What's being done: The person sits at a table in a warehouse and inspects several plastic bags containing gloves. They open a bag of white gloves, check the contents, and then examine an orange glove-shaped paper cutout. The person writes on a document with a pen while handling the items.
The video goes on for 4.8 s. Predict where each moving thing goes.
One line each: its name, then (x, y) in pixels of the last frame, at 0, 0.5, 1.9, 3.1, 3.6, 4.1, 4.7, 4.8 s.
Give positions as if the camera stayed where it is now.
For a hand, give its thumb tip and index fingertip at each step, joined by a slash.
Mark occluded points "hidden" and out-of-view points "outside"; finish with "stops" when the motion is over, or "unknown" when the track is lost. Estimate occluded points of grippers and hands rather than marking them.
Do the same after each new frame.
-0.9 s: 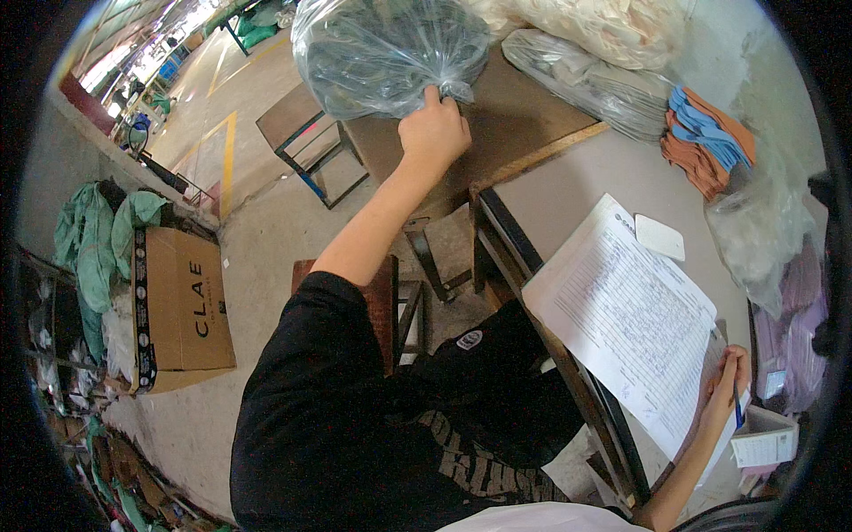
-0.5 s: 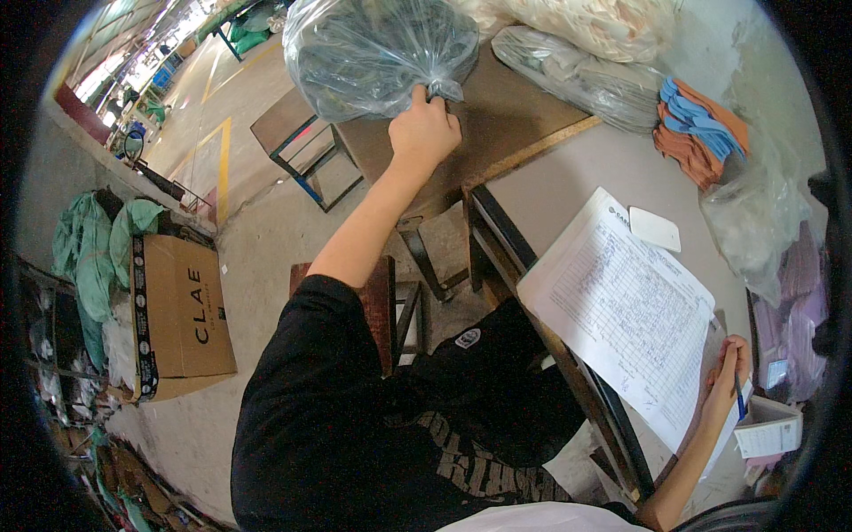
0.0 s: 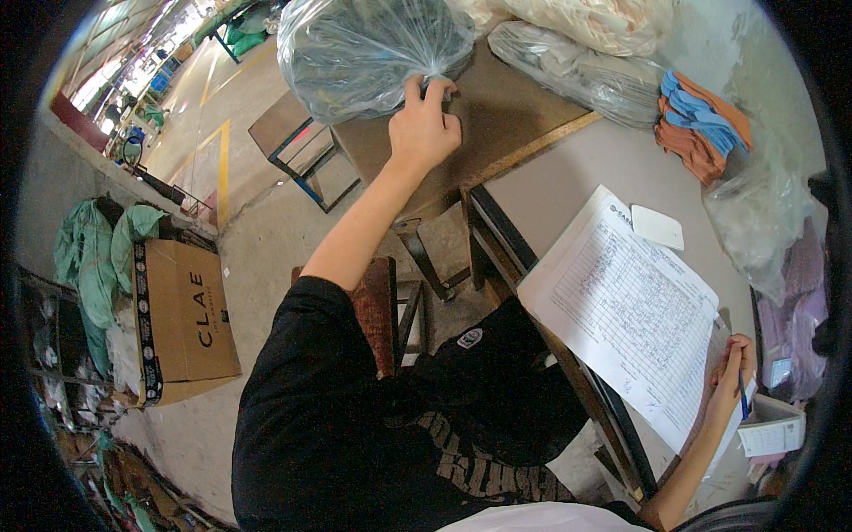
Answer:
clear plastic bag of dark items: (374, 57) (388, 48) (395, 43) stops
blue pen: (741, 390) (742, 385) (734, 417) (747, 414) (746, 400) (730, 373) (707, 363) (707, 365)
left hand: (446, 116)/(449, 92) (530, 87)/(533, 74) (665, 232)/(686, 217) (685, 126)/(688, 104) unknown
right hand: (738, 341)/(731, 342) (738, 338)/(732, 339) (745, 355)/(718, 358) (757, 349)/(742, 352) (752, 342)/(740, 345) (731, 340)/(730, 335) stops

